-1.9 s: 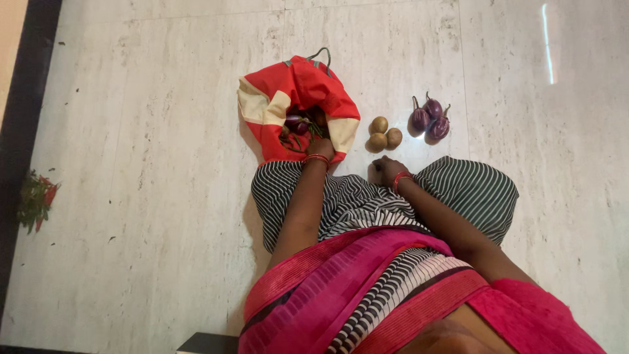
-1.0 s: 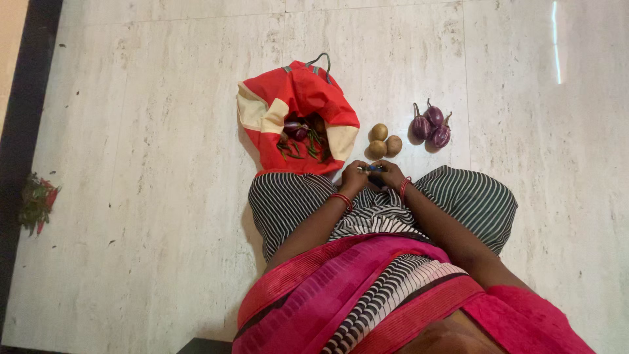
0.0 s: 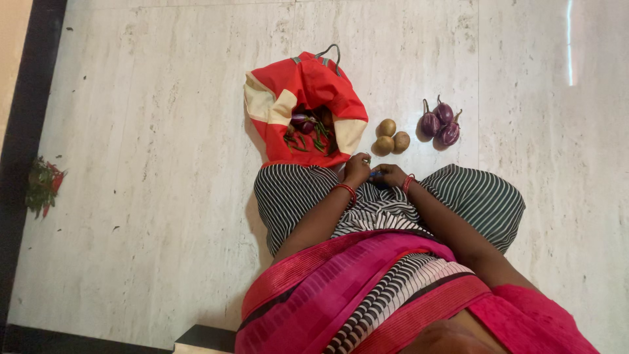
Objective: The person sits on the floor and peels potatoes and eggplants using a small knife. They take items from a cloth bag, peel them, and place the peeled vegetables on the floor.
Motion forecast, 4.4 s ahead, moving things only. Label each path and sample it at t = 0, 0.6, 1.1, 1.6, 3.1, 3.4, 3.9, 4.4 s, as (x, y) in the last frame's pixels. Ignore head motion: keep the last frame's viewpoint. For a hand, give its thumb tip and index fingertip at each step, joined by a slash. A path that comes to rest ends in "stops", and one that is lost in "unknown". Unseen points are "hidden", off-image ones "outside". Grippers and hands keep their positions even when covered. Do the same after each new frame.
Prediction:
green chili: (366, 161) (351, 149) (366, 167) (360, 167) (365, 165) (370, 171) stops
left hand: (367, 163)/(370, 157) (358, 150)/(358, 143) (372, 169)/(371, 164) (366, 167)/(365, 162) (369, 168)/(366, 164) (375, 174)/(371, 170) (370, 172)/(369, 165) (372, 172)/(368, 166)
right hand: (367, 178)/(367, 172) (370, 167)/(371, 161) (371, 160)/(371, 155) (365, 172)/(363, 166) (369, 175)/(368, 172) (372, 169)/(372, 165) (369, 171)/(369, 168) (369, 174)/(367, 170)

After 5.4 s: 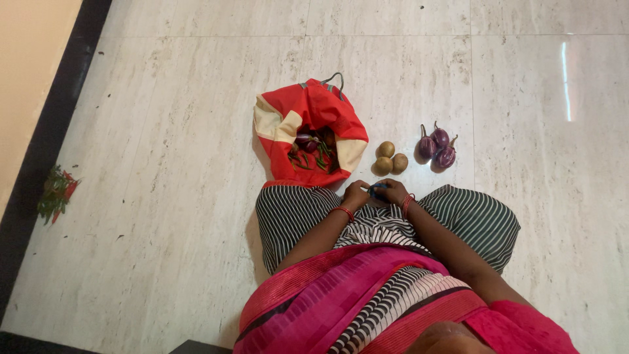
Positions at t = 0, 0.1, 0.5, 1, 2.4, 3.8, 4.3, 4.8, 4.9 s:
small blue cloth: (378, 188) (378, 189) (375, 191) (375, 189) (405, 174) (423, 179) (373, 185) (499, 196) (524, 199)
green chili: (366, 190) (365, 190) (364, 191) hidden (393, 175) (405, 141) stops
purple eggplant: (304, 138) (304, 138) (304, 138) (304, 138) hidden hidden hidden (489, 190) (513, 190)
left hand: (369, 194)/(368, 187) (367, 195)/(368, 187) (368, 193)/(368, 187) (374, 199)/(370, 198) (379, 197)/(376, 191) (329, 134)/(315, 134) (370, 179)/(381, 177) (258, 215)/(254, 211) (265, 228)/(251, 226)
right hand: (370, 188)/(372, 183) (369, 188)/(370, 184) (366, 193)/(366, 188) (368, 189)/(370, 183) (395, 172)/(402, 171) (416, 175)/(419, 168) (368, 192)/(368, 173) (480, 201)/(492, 176) (498, 200)/(515, 176)

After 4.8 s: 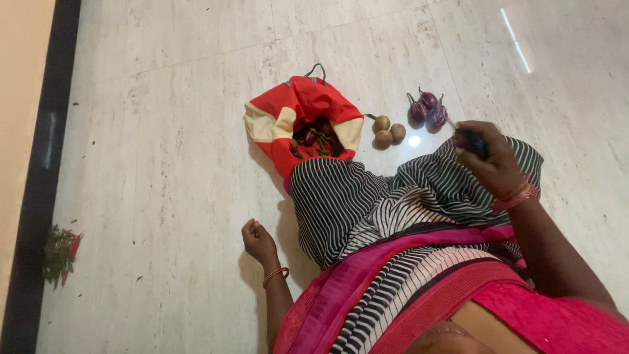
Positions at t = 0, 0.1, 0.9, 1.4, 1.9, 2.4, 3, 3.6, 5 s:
small blue cloth: (473, 144) (495, 140) (491, 94) (487, 54) (365, 97) (379, 103) hidden hidden (470, 136)
purple eggplant: (463, 141) (484, 134) (587, 127) (475, 62) hidden hidden hidden hidden hidden
left hand: (256, 222)/(251, 219) (266, 233)/(252, 234) (284, 251)/(259, 253) (283, 254)/(259, 255) (283, 249)/(259, 249) (281, 253)/(257, 252) (280, 252)/(257, 251) (275, 255)/(255, 247) (301, 129)/(296, 118)
right hand: (457, 153)/(462, 127) (473, 147)/(482, 120) (548, 134)/(564, 116) (488, 83)/(453, 57) (393, 116)/(356, 106) (394, 121)/(369, 112) (413, 214)/(411, 207) (399, 230)/(397, 228) (471, 151)/(464, 146)

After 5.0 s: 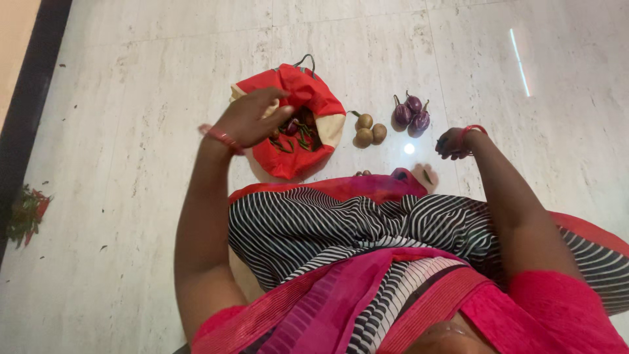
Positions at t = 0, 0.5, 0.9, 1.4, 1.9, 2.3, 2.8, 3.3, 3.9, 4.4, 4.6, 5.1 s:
small blue cloth: (442, 148) hidden hidden hidden (406, 98) (398, 116) (360, 137) (364, 145) (366, 138) (372, 134) (373, 132) (357, 137)
purple eggplant: hidden hidden hidden hidden hidden hidden (357, 140) (342, 133) (354, 141) (365, 146) (368, 145) (338, 131)
left hand: (281, 117)/(278, 106) (389, 182)/(389, 177) (378, 197)/(383, 191) (380, 224)/(380, 222) (390, 140)/(390, 132) (370, 123)/(379, 112) (354, 138)/(359, 124) (331, 132)/(334, 119) (350, 137)/(352, 126) (360, 140)/(358, 130) (371, 146)/(368, 132) (337, 137)/(331, 126)
right hand: (441, 161)/(436, 157) (429, 145)/(424, 137) (435, 145)/(428, 139) (429, 146)/(428, 140) (400, 110)/(396, 93) (384, 113)/(386, 98) (370, 147)/(359, 122) (365, 151)/(354, 141) (369, 147)/(371, 136) (375, 140)/(378, 129) (378, 135)/(380, 125) (364, 149)/(362, 135)

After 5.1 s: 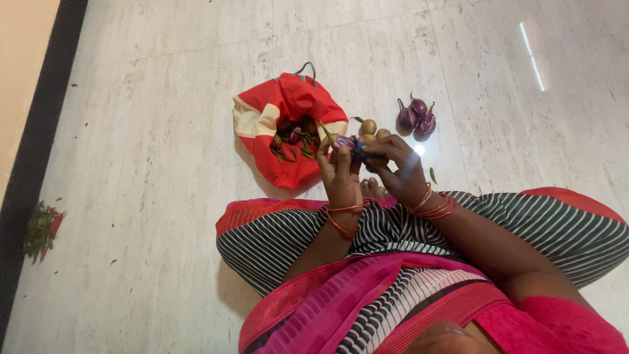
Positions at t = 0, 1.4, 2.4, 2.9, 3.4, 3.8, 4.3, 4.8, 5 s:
small blue cloth: (362, 149) (380, 136) (393, 139) (382, 152) (381, 144) (381, 150) (384, 142) (383, 148) (393, 144)
purple eggplant: (343, 144) (345, 142) (383, 153) (366, 140) (367, 142) (364, 143) (367, 144) (366, 141) (379, 152)
left hand: (341, 150)/(335, 138) (333, 149)/(325, 134) (393, 155)/(383, 135) (365, 147)/(356, 131) (373, 151)/(367, 136) (362, 148)/(358, 133) (379, 154)/(367, 134) (369, 153)/(360, 134) (386, 158)/(378, 136)
right hand: (370, 162)/(367, 148) (387, 139)/(385, 126) (396, 144)/(395, 132) (386, 156)/(384, 146) (386, 152)/(385, 141) (384, 153)/(384, 143) (390, 149)/(388, 138) (387, 153)/(385, 143) (396, 147)/(394, 137)

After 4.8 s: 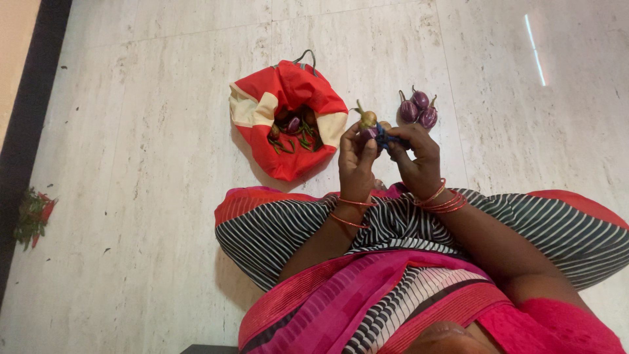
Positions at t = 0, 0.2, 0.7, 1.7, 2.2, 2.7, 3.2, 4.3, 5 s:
small blue cloth: (386, 138) (396, 134) (379, 140) (391, 134) (376, 141) (389, 134) (382, 136) (398, 132) (380, 142)
purple eggplant: (369, 131) (382, 142) (359, 133) (378, 145) (357, 136) (381, 147) (365, 138) (386, 147) (363, 134)
left hand: (372, 143)/(363, 123) (389, 148)/(381, 126) (364, 140)/(349, 122) (386, 147)/(380, 127) (356, 138)/(346, 121) (388, 147)/(380, 125) (364, 141)/(352, 123) (398, 156)/(383, 127) (368, 144)/(357, 123)
right hand: (390, 143)/(389, 133) (399, 137)/(398, 126) (385, 146)/(384, 136) (388, 146)/(392, 124) (382, 148)/(380, 136) (396, 139)/(393, 126) (388, 144)/(387, 131) (400, 137)/(398, 124) (385, 147)/(384, 134)

